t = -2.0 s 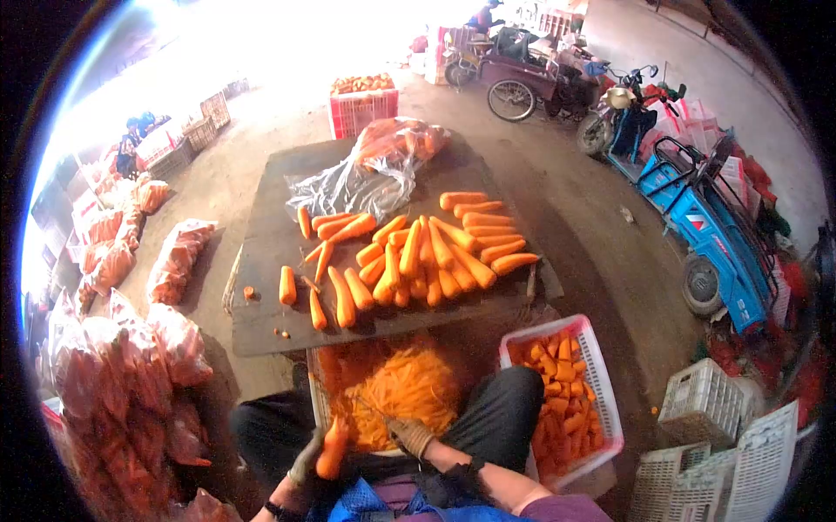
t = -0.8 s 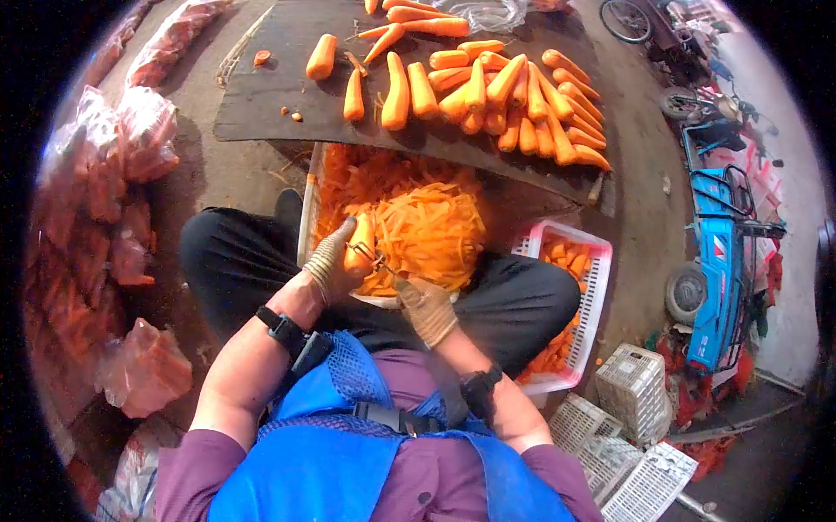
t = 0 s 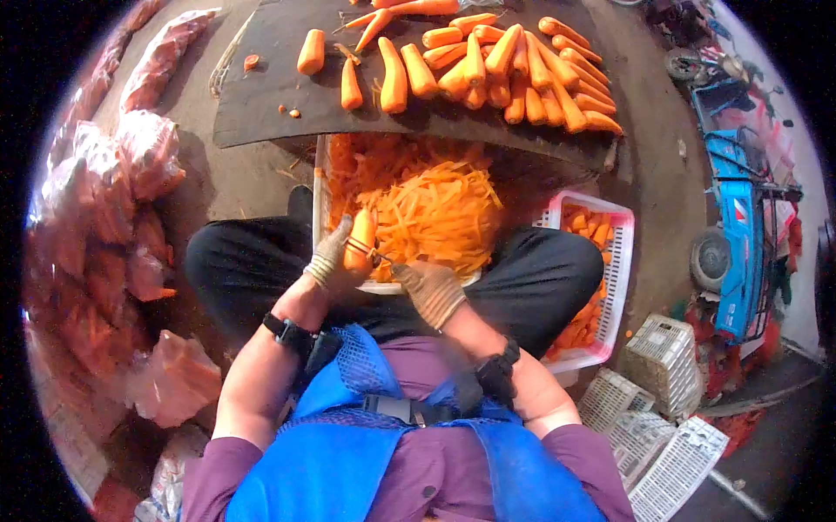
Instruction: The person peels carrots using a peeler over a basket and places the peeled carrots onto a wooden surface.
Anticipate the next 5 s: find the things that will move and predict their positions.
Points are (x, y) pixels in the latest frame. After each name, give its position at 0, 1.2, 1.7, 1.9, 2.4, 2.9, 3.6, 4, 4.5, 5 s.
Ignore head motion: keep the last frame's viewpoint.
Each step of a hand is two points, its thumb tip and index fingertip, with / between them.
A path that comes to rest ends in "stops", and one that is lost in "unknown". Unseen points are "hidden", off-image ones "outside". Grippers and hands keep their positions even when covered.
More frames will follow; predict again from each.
stubby orange carrot: (359, 243) (396, 286) (379, 245) (389, 235) (387, 280) (386, 234) (376, 262) (383, 233) (373, 276) (378, 233)
metal vegetable peeler: (376, 256) (418, 254) (408, 255) (405, 258) (414, 238) (405, 256) (408, 242) (405, 252) (410, 244) (402, 256)
left hand: (348, 214)/(369, 225) (395, 252)/(409, 268) (369, 220)/(390, 224) (373, 207)/(396, 220) (382, 243)/(402, 261) (375, 207)/(394, 219) (371, 228)/(393, 240) (381, 205)/(395, 219) (367, 237)/(390, 255) (364, 207)/(387, 216)
right hand: (394, 268)/(412, 284) (429, 259)/(433, 274) (433, 268)/(429, 282) (428, 273)/(433, 283) (435, 254)/(436, 274) (431, 269)/(429, 282) (433, 260)/(436, 275) (426, 267)/(433, 280) (431, 256)/(435, 273) (426, 268)/(431, 283)

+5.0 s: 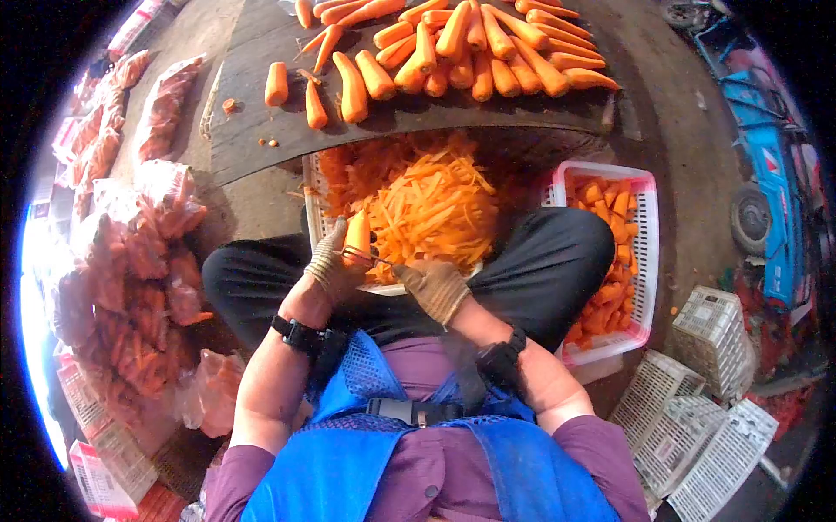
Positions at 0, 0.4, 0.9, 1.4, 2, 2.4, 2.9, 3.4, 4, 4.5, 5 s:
stubby orange carrot: (358, 240) (348, 298) (354, 243) (355, 245) (352, 248) (348, 298) (350, 255) (349, 291) (349, 252) (345, 295) (350, 261)
metal vegetable peeler: (376, 260) (383, 236) (373, 258) (373, 262) (368, 264) (379, 256) (371, 264) (380, 257) (369, 262) (376, 269) (376, 256)
left hand: (338, 218)/(365, 222) (335, 259)/(363, 272) (342, 217)/(365, 226) (341, 216)/(364, 224) (340, 220)/(363, 227) (339, 262)/(364, 276) (339, 228)/(364, 232) (343, 253)/(364, 268) (336, 223)/(362, 233) (340, 255)/(361, 274) (344, 228)/(366, 239)
right hand: (397, 268)/(414, 282) (403, 250)/(418, 267) (396, 267)/(414, 283) (393, 271)/(412, 286) (388, 273)/(402, 281) (396, 264)/(415, 274) (394, 274)/(406, 283) (398, 267)/(412, 276) (397, 270)/(402, 280) (389, 274)/(405, 275) (398, 267)/(413, 280)

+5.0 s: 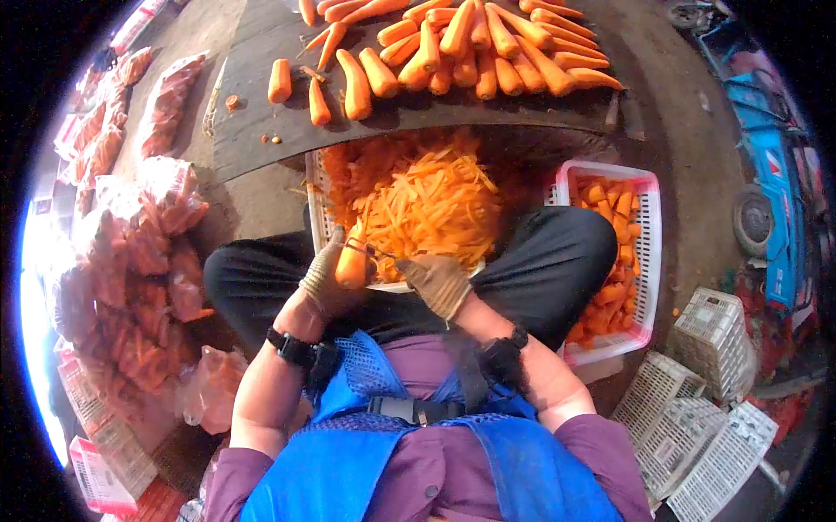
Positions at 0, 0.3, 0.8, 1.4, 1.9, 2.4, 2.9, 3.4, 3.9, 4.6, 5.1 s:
stubby orange carrot: (353, 258) (361, 240) (343, 299) (360, 241) (348, 271) (354, 256) (354, 278) (354, 264) (365, 238) (228, 207) (289, 124)
metal vegetable peeler: (379, 253) (377, 259) (396, 234) (379, 252) (383, 238) (388, 246) (395, 243) (385, 244) (387, 249) (384, 255) (406, 236)
left hand: (347, 225)/(369, 237) (345, 215)/(369, 224) (338, 259)/(364, 273) (342, 214)/(368, 221) (334, 235)/(361, 240) (333, 235)/(350, 232) (349, 239)/(372, 256) (358, 254)/(368, 251) (350, 212)/(376, 209) (222, 195)/(234, 186) (294, 116)/(277, 119)
right hand: (400, 264)/(415, 278) (397, 270)/(411, 276) (411, 243)/(424, 262) (397, 264)/(416, 276) (404, 254)/(421, 268) (404, 258)/(423, 275) (407, 251)/(424, 268) (403, 259)/(421, 271) (406, 264)/(424, 275) (405, 274)/(406, 272) (415, 252)/(425, 256)

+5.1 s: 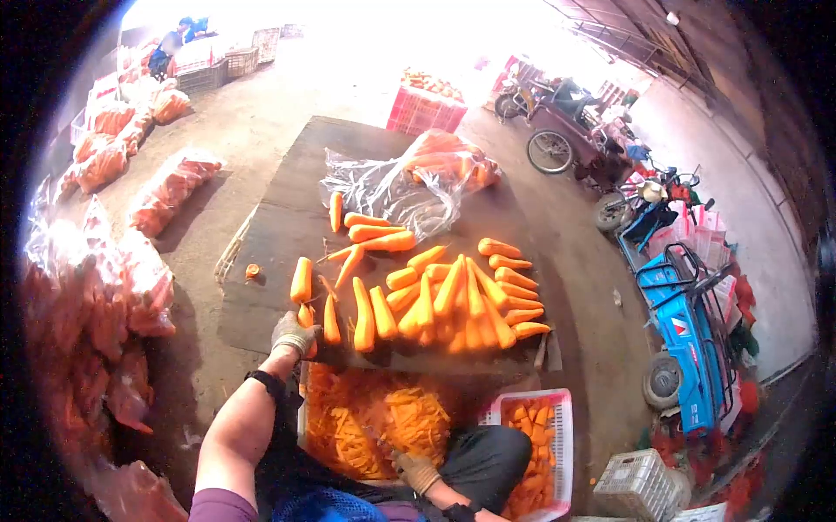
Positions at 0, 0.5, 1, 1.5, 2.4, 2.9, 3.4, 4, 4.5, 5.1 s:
metal vegetable peeler: (384, 446) (370, 432) (371, 427) (381, 435) (387, 436) (381, 432) (397, 427) (408, 432) (418, 436) (406, 439)
large tapered orange carrot: (388, 243) (388, 243) (397, 241) (362, 302) (287, 460) (319, 435) (339, 424) (335, 431) (350, 425) (355, 446)
left hand: (319, 329)/(300, 321) (305, 324)/(293, 315) (422, 246)/(416, 234) (422, 245)/(417, 241) (340, 408)/(342, 413) (331, 436)/(339, 440) (342, 422)/(351, 426) (340, 426)/(346, 424) (352, 418)/(367, 420) (365, 444)/(376, 446)
right hand: (392, 459)/(396, 462) (384, 454)/(381, 449) (383, 454)/(376, 432) (392, 451)/(386, 456) (397, 447)/(393, 458) (390, 450)/(384, 443) (404, 442)/(400, 436) (413, 448)/(408, 446) (426, 457)/(420, 463) (423, 462)/(417, 470)

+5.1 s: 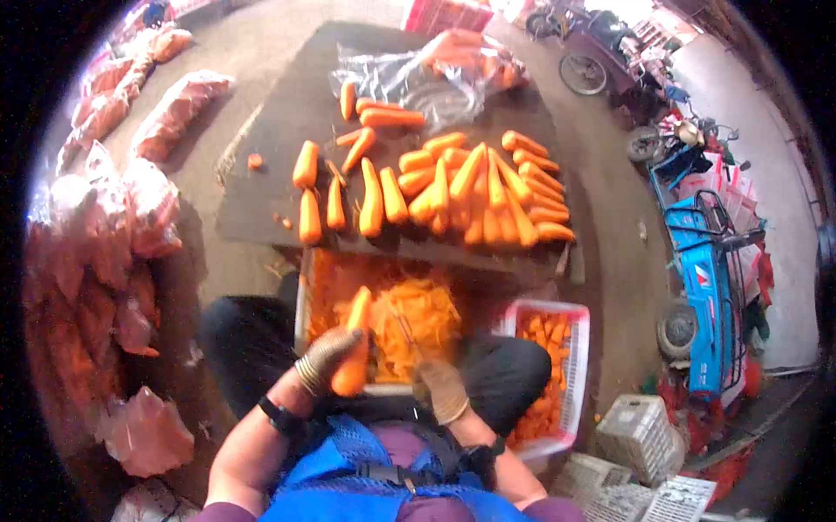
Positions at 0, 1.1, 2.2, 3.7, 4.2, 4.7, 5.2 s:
metal vegetable peeler: (408, 333) (379, 345) (375, 351) (340, 374) (338, 357) (359, 359) (346, 369)
large tapered orange carrot: (353, 343) (314, 354) (335, 372) (326, 353) (325, 363) (345, 345) (340, 353)
left hand: (356, 332)/(371, 339) (302, 340)/(336, 338) (328, 358)/(346, 361) (316, 333)/(336, 343) (317, 342)/(335, 353) (336, 326)/(355, 337) (336, 334)/(350, 340)
right hand: (425, 362)/(417, 372) (379, 350)/(375, 348) (389, 371)/(383, 360) (355, 377)/(367, 383) (359, 367)/(365, 378) (380, 371)/(383, 381) (367, 376)/(376, 382)

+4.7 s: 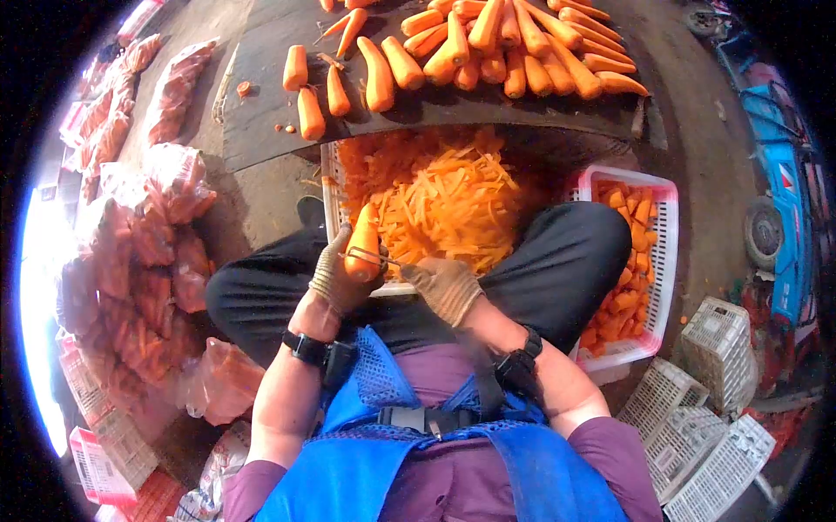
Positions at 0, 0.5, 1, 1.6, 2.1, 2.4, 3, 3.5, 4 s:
metal vegetable peeler: (380, 258) (369, 272) (373, 247) (367, 265) (370, 252) (372, 259) (381, 249) (372, 258) (377, 246)
large tapered orange carrot: (363, 244) (358, 254) (326, 274) (353, 249) (338, 264) (353, 240) (338, 277) (358, 242) (340, 271)
left hand: (347, 224)/(376, 231) (346, 233)/(370, 237) (307, 249)/(343, 264) (343, 232)/(370, 239) (324, 240)/(353, 254) (341, 221)/(369, 232) (324, 251)/(354, 264) (344, 220)/(371, 231) (325, 242)/(357, 256)

